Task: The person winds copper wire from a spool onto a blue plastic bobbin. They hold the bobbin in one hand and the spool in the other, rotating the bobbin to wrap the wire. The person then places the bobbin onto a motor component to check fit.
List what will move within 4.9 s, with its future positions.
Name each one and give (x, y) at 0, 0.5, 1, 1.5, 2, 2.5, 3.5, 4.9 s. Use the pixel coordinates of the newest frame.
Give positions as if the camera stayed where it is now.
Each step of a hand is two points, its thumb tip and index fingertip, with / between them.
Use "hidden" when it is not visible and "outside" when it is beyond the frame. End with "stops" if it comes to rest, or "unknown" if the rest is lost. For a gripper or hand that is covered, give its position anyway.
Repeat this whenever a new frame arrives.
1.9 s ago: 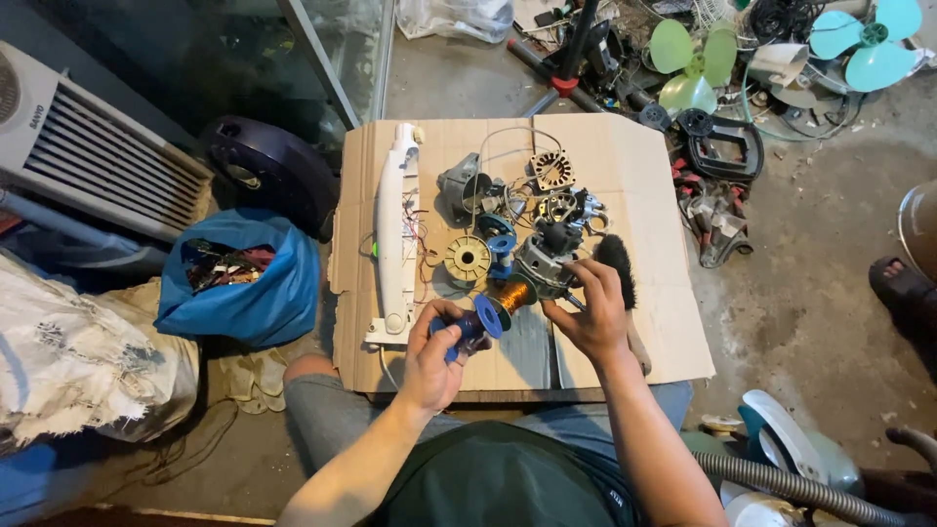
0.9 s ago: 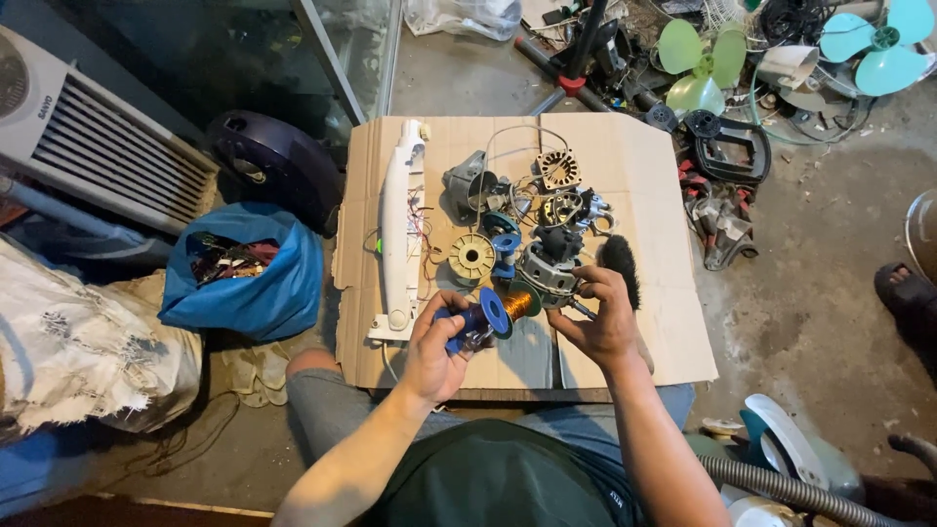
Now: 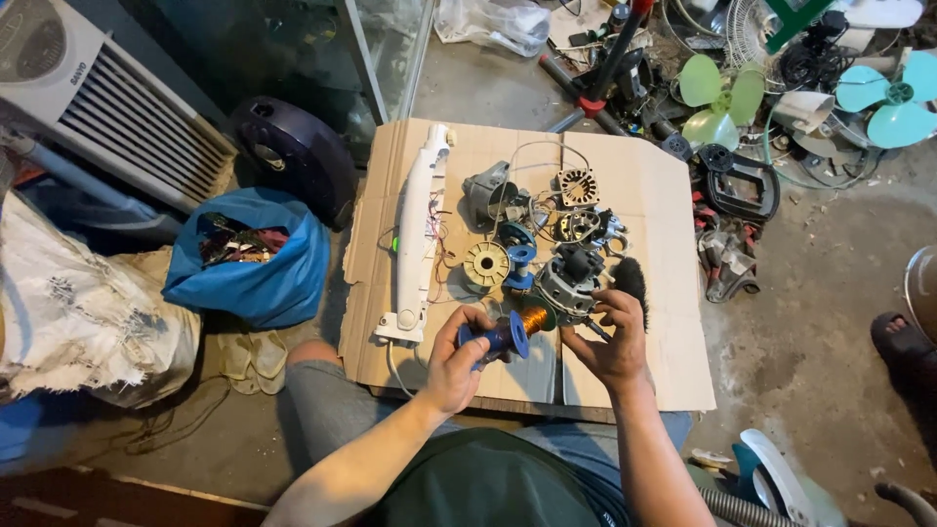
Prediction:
dark blue plastic bobbin: (498, 338) (501, 331) (495, 330) (487, 334) (468, 337) (457, 323) (485, 322) (525, 358)
grey metal fan motor: (571, 281) (567, 285) (574, 290) (562, 299) (538, 304) (534, 302) (542, 296) (553, 296)
copper wire spool: (534, 318) (535, 314) (529, 317) (523, 321) (500, 327) (491, 312) (511, 311) (536, 319)
left hand: (489, 338)/(489, 326) (494, 332)/(493, 322) (491, 332)/(490, 323) (482, 334)/(482, 325) (463, 336)/(463, 328) (452, 323)/(449, 315) (479, 322)/(479, 312) (522, 363)/(526, 350)
right hand: (566, 316)/(600, 323) (560, 317)/(591, 323) (569, 318)/(590, 323) (555, 330)/(573, 336) (526, 333)/(544, 332) (521, 342)/(547, 327) (549, 302)/(568, 284) (571, 326)/(585, 311)

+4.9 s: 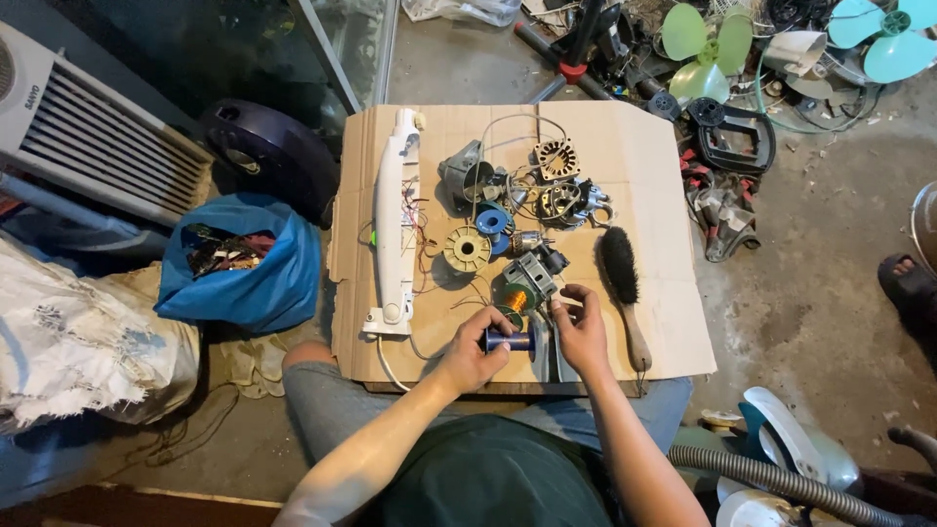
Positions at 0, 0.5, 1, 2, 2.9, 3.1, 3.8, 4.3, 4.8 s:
dark blue plastic bobbin: (508, 341) (505, 352) (505, 351) (492, 348) (511, 346) (504, 348) (505, 346) (493, 320) (462, 249)
grey metal fan motor: (533, 275) (537, 283) (530, 276) (509, 276) (507, 275) (507, 275) (518, 273) (548, 283) (545, 284)
copper wire spool: (517, 300) (521, 320) (520, 314) (500, 322) (503, 317) (503, 317) (497, 315) (504, 289) (502, 270)
left hand: (506, 346)/(508, 333) (502, 356)/(505, 341) (503, 355)/(507, 341) (488, 350)/(492, 339) (506, 347)/(509, 335) (500, 349)/(504, 339) (499, 349)/(504, 337) (489, 324)/(486, 318) (462, 249)/(458, 246)
right hand: (556, 303)/(570, 287) (556, 309)/(567, 293) (547, 297)/(557, 280) (533, 310)/(545, 291) (528, 353)/(522, 328) (542, 326)/(552, 293) (520, 309)/(539, 242) (515, 295)/(576, 276) (518, 304)/(573, 294)

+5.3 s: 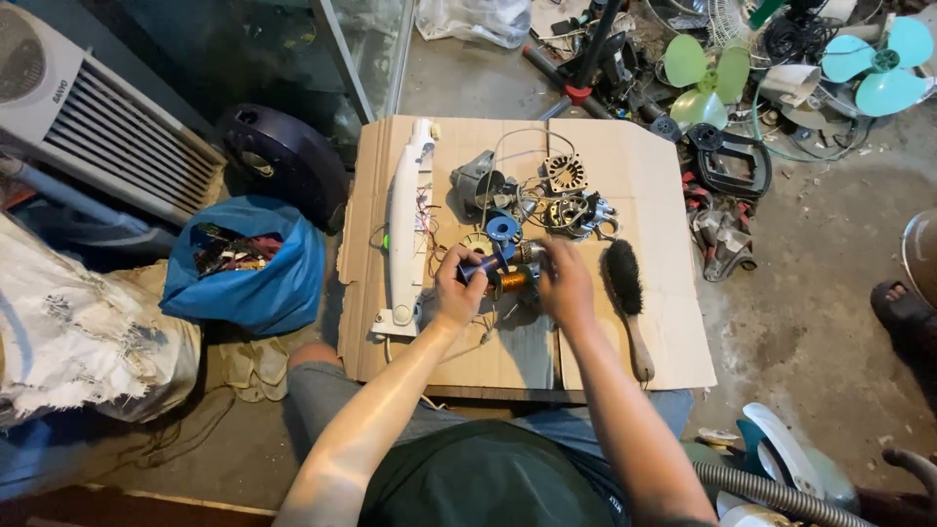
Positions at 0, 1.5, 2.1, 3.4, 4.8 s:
dark blue plastic bobbin: (483, 265) (456, 279) (443, 290) (472, 299) (457, 318)
copper wire spool: (511, 280) (478, 289) stops
left hand: (480, 269)/(477, 264) (453, 281)/(451, 278) (447, 283)/(442, 281) (470, 304)/(469, 283) (448, 320)/(430, 318)
right hand: (540, 269)/(540, 243) (486, 329)/(488, 324) (524, 325)/(531, 317) (480, 320)/(483, 272) (490, 348)/(486, 345)

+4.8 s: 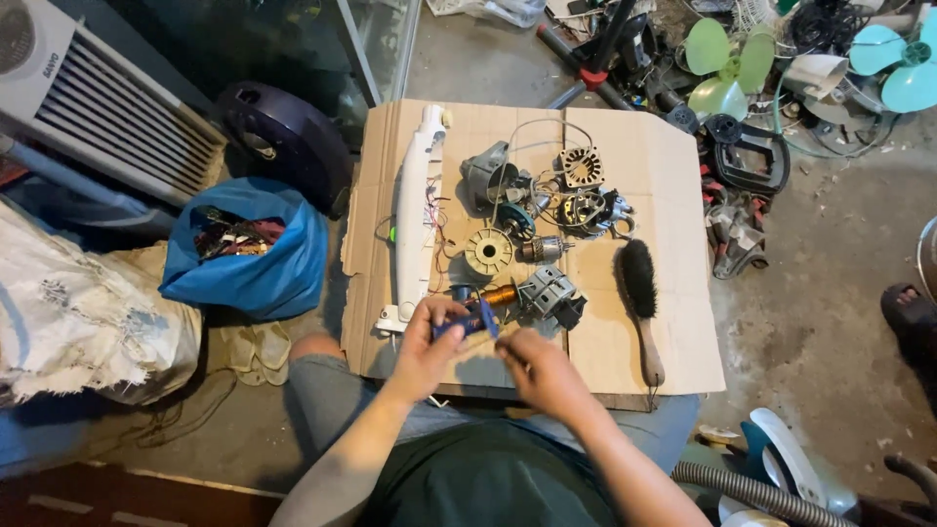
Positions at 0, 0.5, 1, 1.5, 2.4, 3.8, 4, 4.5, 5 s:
dark blue plastic bobbin: (467, 324) (466, 327) (467, 329) (477, 341) (480, 337) (498, 373) (479, 344) (496, 372) (480, 339)
left hand: (458, 325)/(439, 322) (464, 337)/(447, 332) (464, 336)/(445, 337) (473, 346)/(461, 343) (486, 344)/(466, 342) (500, 382)/(481, 373) (477, 346)/(455, 340) (498, 383)/(486, 364) (482, 348)/(464, 334)
right hand: (500, 354)/(496, 351) (494, 370)/(494, 368) (501, 382)/(495, 378) (499, 376)/(503, 373) (502, 370)/(503, 366) (525, 363)/(518, 355) (513, 369)/(509, 362) (520, 359)/(522, 361) (513, 360)/(518, 368)

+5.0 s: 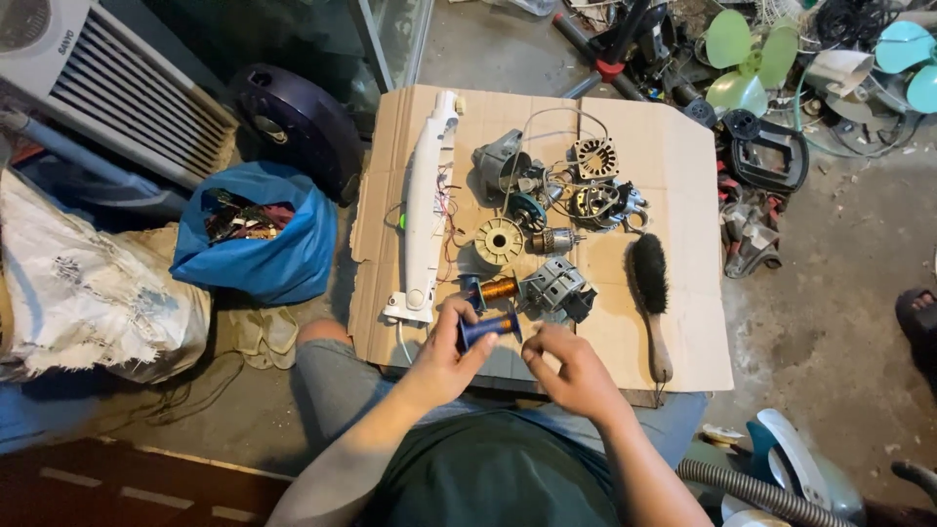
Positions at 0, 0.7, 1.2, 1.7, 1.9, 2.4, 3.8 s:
dark blue plastic bobbin: (489, 329) (499, 352) (502, 352) (495, 324) (502, 324) (506, 322) (487, 326)
left hand: (492, 338)/(474, 324) (497, 365)/(489, 340) (503, 367)/(489, 351) (502, 340)/(481, 335) (514, 348)/(493, 323) (509, 360)/(494, 326) (461, 319)/(482, 312)
right hand: (522, 352)/(527, 360) (527, 366)/(537, 374) (524, 362)/(528, 361) (520, 343)/(514, 351) (525, 341)/(518, 349) (531, 338)/(522, 342) (517, 342)/(521, 350)

